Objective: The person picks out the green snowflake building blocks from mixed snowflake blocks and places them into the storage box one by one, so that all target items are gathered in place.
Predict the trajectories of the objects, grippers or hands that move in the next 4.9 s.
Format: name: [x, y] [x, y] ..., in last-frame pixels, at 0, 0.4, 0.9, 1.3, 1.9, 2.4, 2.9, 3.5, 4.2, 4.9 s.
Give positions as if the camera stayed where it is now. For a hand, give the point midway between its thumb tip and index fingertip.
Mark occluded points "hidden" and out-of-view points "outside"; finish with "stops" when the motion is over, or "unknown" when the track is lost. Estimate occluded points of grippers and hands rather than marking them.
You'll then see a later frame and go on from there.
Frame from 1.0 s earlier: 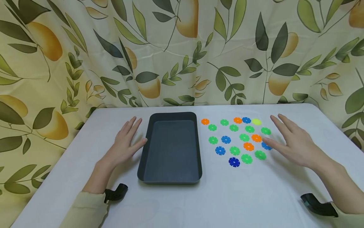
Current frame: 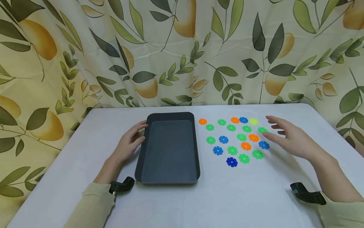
green snowflake block: [258, 155] [258, 155] [258, 155] [258, 155] [258, 155] [258, 155] [257, 154] [258, 154] [252, 150] [212, 128]
right hand: [270, 125] [270, 129] [264, 145] [261, 152] [260, 154] [260, 155] [260, 156] [260, 156] [255, 147] [217, 127]

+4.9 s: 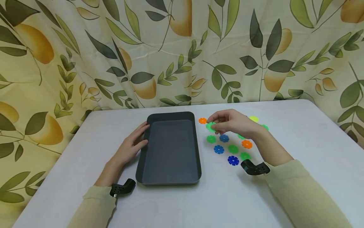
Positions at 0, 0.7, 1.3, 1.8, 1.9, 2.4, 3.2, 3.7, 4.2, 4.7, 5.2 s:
green snowflake block: [212, 127] [184, 121] [168, 115] [160, 118] [158, 118] [158, 124] stops
right hand: [216, 126] [189, 119] [174, 114] [165, 116] [164, 117] [164, 122] [163, 122] [163, 121] [165, 120] [167, 117] [174, 112]

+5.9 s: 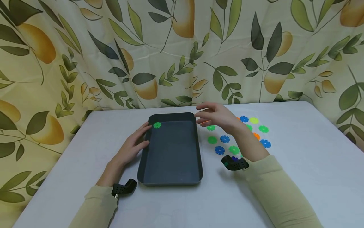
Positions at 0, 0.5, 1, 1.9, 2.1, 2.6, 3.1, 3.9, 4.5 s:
right hand: [204, 112] [232, 113] [252, 110] [268, 116] [269, 118] [272, 119] [271, 122] [268, 127] [266, 128]

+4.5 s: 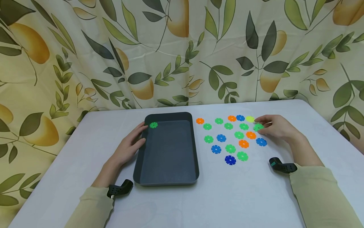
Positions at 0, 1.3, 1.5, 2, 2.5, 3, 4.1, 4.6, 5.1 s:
green snowflake block: [259, 127] [254, 124] [248, 123] [225, 117] [203, 114] [183, 116] [156, 129] [155, 132] [152, 131]
right hand: [262, 126] [258, 121] [253, 121] [229, 115] [208, 113] [189, 114] [162, 127] stops

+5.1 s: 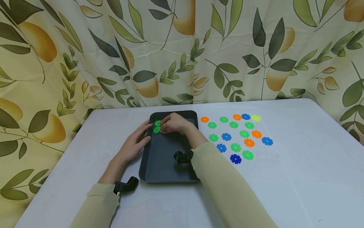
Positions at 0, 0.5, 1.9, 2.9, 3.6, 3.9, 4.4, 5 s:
right hand: [167, 126] [167, 125] [194, 112] [230, 119] [243, 131] [247, 136] [250, 141] [250, 146]

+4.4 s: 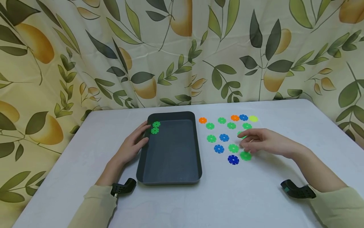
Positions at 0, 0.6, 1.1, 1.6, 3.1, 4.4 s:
green snowflake block: [246, 156] [246, 156] [246, 156] [245, 156] [235, 145] [190, 125]
right hand: [247, 142] [248, 146] [248, 152] [248, 155] [238, 144] [194, 124]

